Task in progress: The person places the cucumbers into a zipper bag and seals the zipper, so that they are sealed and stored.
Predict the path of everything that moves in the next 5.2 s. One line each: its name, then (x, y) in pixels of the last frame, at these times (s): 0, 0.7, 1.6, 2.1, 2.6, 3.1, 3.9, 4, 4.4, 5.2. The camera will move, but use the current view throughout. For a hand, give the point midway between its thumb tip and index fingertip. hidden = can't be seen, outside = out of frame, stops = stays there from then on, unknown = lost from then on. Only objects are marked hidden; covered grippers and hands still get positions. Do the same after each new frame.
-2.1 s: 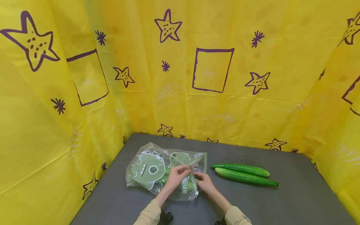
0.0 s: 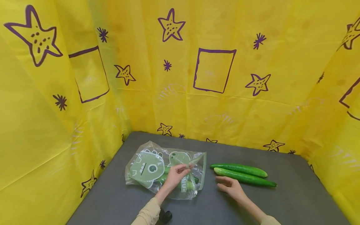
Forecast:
right hand: (216, 183) (234, 185) (261, 190) (275, 186) (277, 186) (271, 183) (263, 183) (263, 183) (263, 185) (266, 184)

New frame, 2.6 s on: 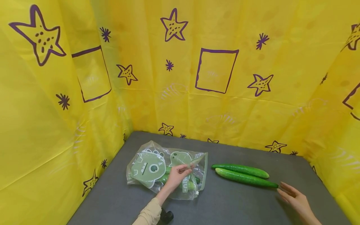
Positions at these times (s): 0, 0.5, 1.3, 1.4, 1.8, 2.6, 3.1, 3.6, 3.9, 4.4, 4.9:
green cucumber: (246, 179) (246, 179) (246, 178) (246, 178) (246, 179) (248, 177) (253, 170) (259, 161) (258, 161) (247, 168) (237, 173)
right hand: (279, 187) (273, 184) (265, 184) (265, 184) (265, 186) (268, 185) (276, 179) (284, 171) (283, 171) (271, 173) (261, 177)

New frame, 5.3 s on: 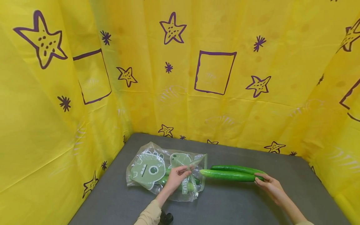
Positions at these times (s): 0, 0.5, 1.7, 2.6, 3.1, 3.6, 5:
green cucumber: (232, 176) (227, 178) (214, 179) (199, 173) (192, 171) (185, 169) (175, 165)
right hand: (252, 179) (247, 180) (235, 183) (219, 180) (210, 179) (204, 177) (194, 176)

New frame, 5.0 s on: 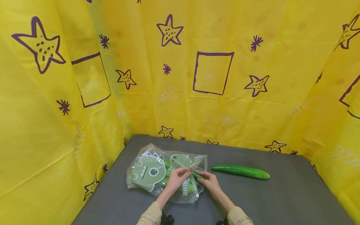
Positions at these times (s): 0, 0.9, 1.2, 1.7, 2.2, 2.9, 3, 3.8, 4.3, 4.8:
right hand: (195, 177) (195, 177) (195, 177) (197, 177) (206, 181) (230, 184) (237, 183) (270, 179) (267, 176) (264, 177)

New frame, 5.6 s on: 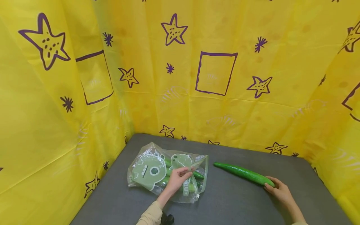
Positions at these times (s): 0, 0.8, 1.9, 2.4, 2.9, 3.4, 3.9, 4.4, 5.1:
green cucumber: (245, 174) (245, 174) (262, 160) (259, 164) (257, 168) (242, 172) (234, 174) (227, 175) (210, 172)
right hand: (264, 183) (265, 184) (286, 174) unknown

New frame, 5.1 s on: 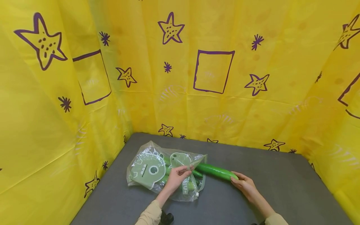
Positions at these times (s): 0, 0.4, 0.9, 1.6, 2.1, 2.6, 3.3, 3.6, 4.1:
green cucumber: (209, 169) (202, 168) (191, 163) (186, 161) (183, 160) (179, 159) stops
right hand: (230, 177) (223, 175) (212, 173) (205, 171) (201, 170) (198, 168) (197, 167) (197, 168) (200, 171)

